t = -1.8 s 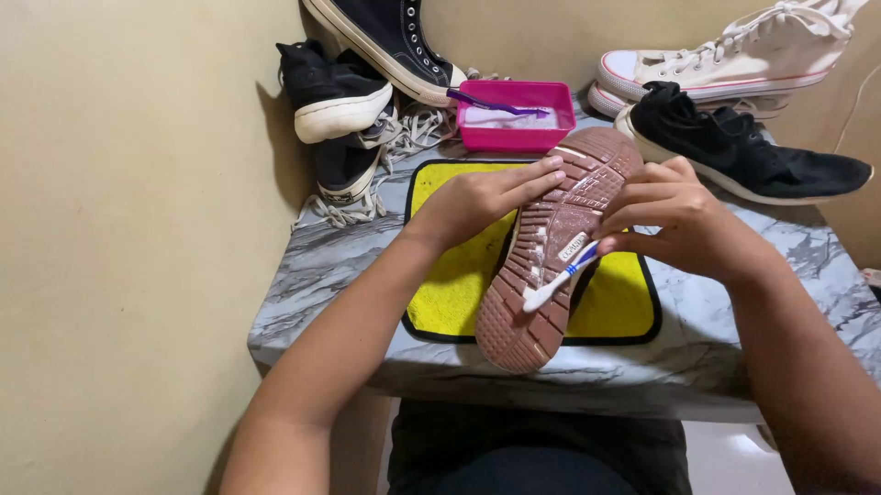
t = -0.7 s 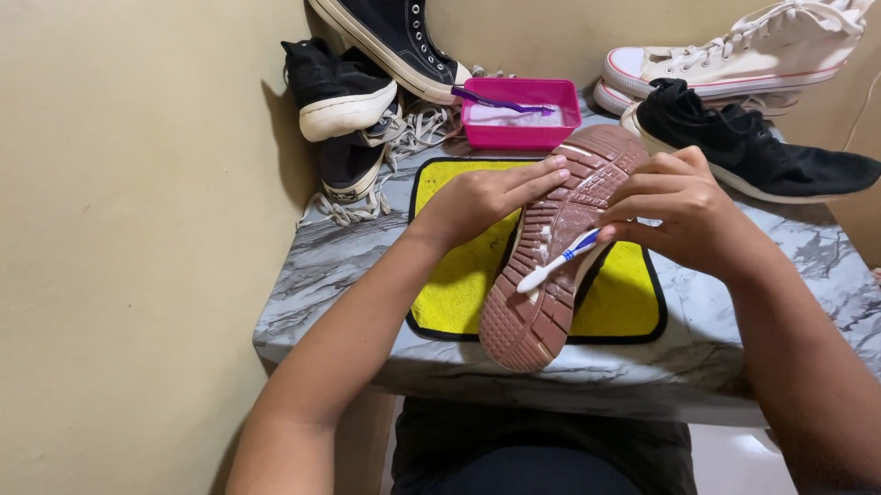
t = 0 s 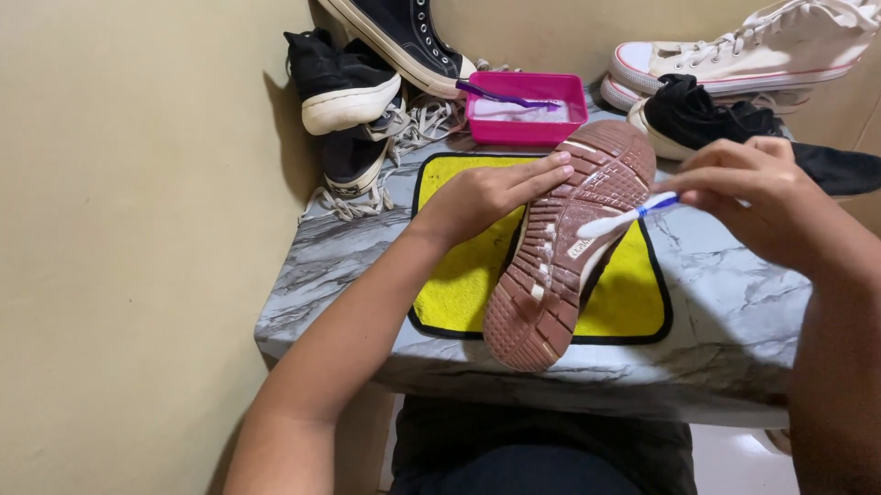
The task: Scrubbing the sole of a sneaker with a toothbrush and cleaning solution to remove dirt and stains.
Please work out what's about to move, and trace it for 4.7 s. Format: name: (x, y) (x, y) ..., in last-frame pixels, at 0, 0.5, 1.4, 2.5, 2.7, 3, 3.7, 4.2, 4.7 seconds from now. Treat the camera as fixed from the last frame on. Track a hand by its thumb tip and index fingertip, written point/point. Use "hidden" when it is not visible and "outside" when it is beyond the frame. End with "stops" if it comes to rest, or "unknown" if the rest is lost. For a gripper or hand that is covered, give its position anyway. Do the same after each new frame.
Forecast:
white and blue toothbrush: (661, 202) (613, 338) (589, 330) (639, 357) (587, 326) (648, 363) (609, 329) (667, 377) (646, 360)
right hand: (687, 203)/(663, 194) (634, 351)/(642, 368) (589, 339)/(621, 358) (653, 367)/(692, 399) (590, 332)/(621, 361) (665, 371)/(706, 401) (611, 340)/(644, 364) (649, 374)/(685, 405) (654, 371)/(687, 398)

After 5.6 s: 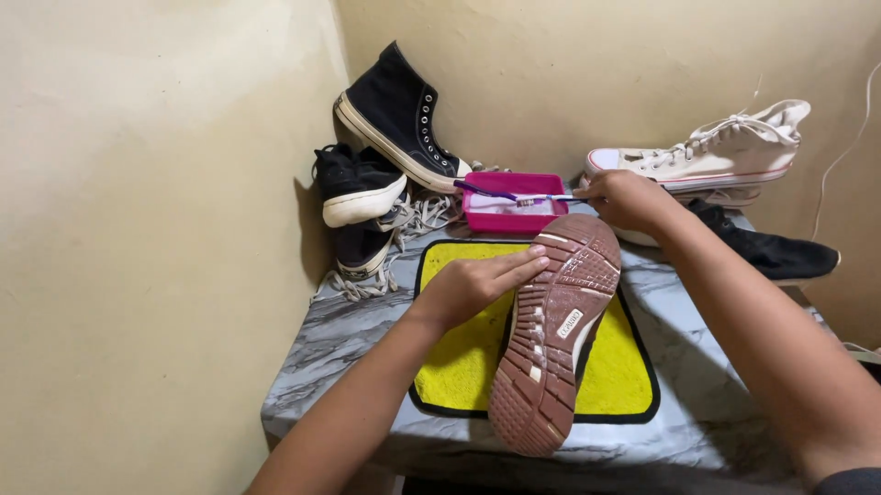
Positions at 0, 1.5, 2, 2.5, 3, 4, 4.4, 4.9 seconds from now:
white and blue toothbrush: (575, 197) (575, 200) (588, 210) (612, 208) (615, 210) (605, 294) (581, 313) (587, 326)
right hand: (591, 200)/(579, 198) (587, 205)/(580, 198) (601, 212)/(589, 209) (635, 210)/(622, 204) (635, 214)/(624, 206) (629, 289)/(601, 287) (601, 308)/(574, 312) (599, 325)/(578, 326)

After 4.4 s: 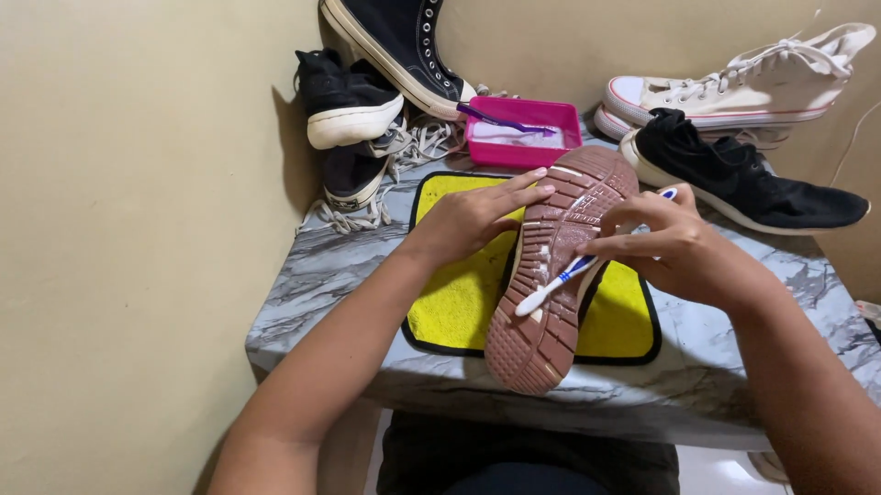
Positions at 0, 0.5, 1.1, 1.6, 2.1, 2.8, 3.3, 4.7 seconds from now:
white and blue toothbrush: (589, 258) (594, 272) (560, 265) (548, 306) (549, 300) (558, 287) (562, 310) (580, 284)
right hand: (610, 254)/(582, 257) (608, 272)/(585, 272) (581, 256)/(551, 261) (570, 295)/(539, 301) (570, 290)/(539, 296) (571, 285)/(549, 284) (571, 322)/(548, 308) (590, 296)/(568, 278)

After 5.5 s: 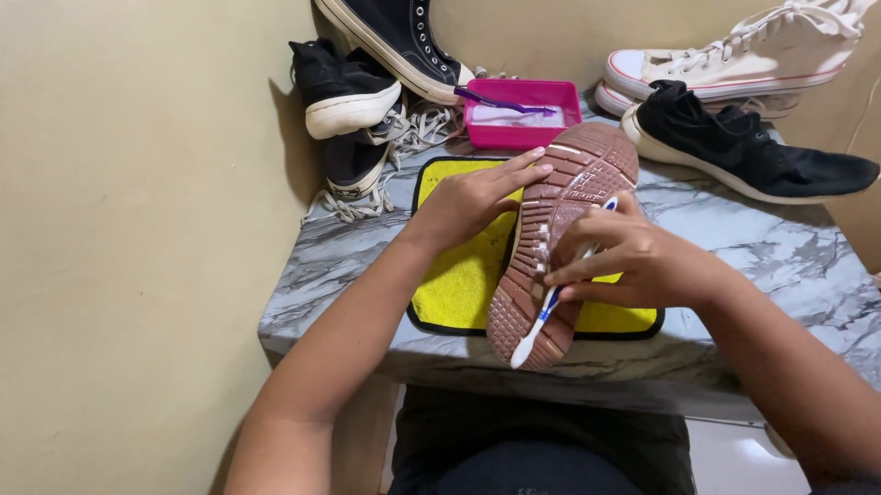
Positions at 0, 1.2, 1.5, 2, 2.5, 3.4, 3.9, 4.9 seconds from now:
white and blue toothbrush: (559, 290) (597, 244) (606, 246) (598, 247) (597, 249) (627, 232) (647, 188) (657, 179)
right hand: (557, 303)/(548, 288) (598, 244)/(597, 232) (606, 250)/(599, 238) (602, 243)/(595, 234) (600, 267)/(589, 243) (633, 252)/(627, 230) (643, 206)/(650, 182) (653, 194)/(660, 176)

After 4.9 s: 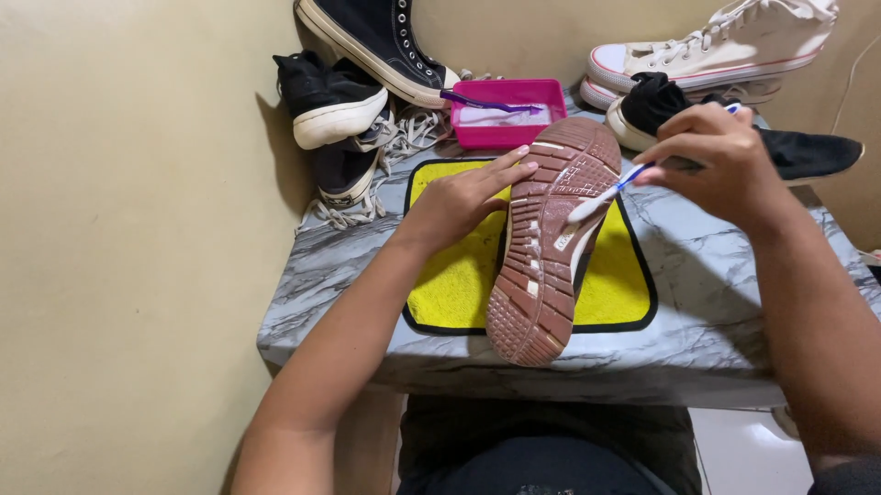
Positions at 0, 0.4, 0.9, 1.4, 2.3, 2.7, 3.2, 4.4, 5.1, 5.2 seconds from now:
white and blue toothbrush: (643, 168) (627, 188) (621, 197) (610, 205) (632, 187) (617, 200) (564, 235) (568, 232) (547, 268) (549, 239)
right hand: (639, 183)/(645, 165) (626, 209)/(625, 184) (621, 215)/(618, 191) (610, 222)/(609, 200) (632, 204)/(631, 181) (613, 218)/(615, 194) (558, 251)/(563, 227) (560, 244)/(568, 223) (540, 284)/(542, 257) (541, 255)/(550, 232)

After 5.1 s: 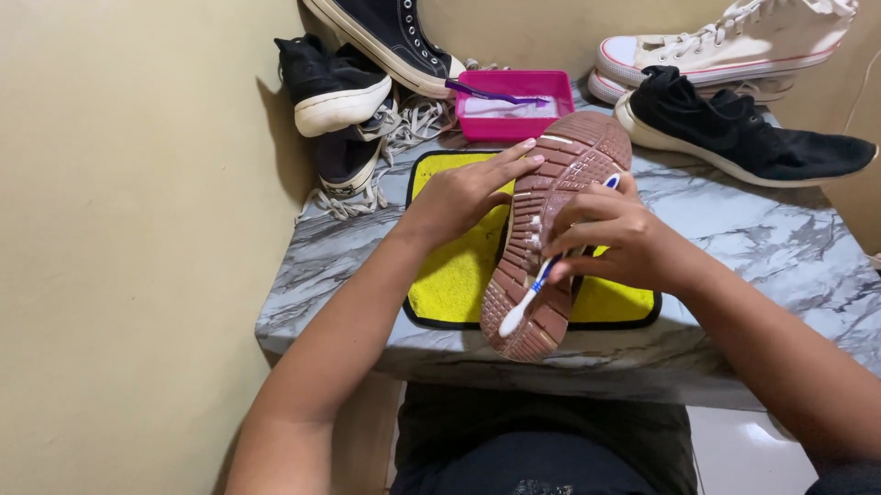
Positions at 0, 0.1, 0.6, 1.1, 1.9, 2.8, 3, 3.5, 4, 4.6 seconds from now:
white and blue toothbrush: (552, 264) (554, 235) (539, 254) (525, 280) (527, 289) (534, 290) (573, 244) (584, 236) (585, 233) (608, 206)
right hand: (544, 281)/(547, 253) (545, 250)/(555, 228) (525, 272)/(535, 247) (515, 300)/(519, 273) (516, 309)/(522, 284) (525, 314)/(529, 286) (568, 263)/(571, 237) (583, 257)/(583, 230) (580, 257)/(580, 230) (606, 221)/(607, 198)

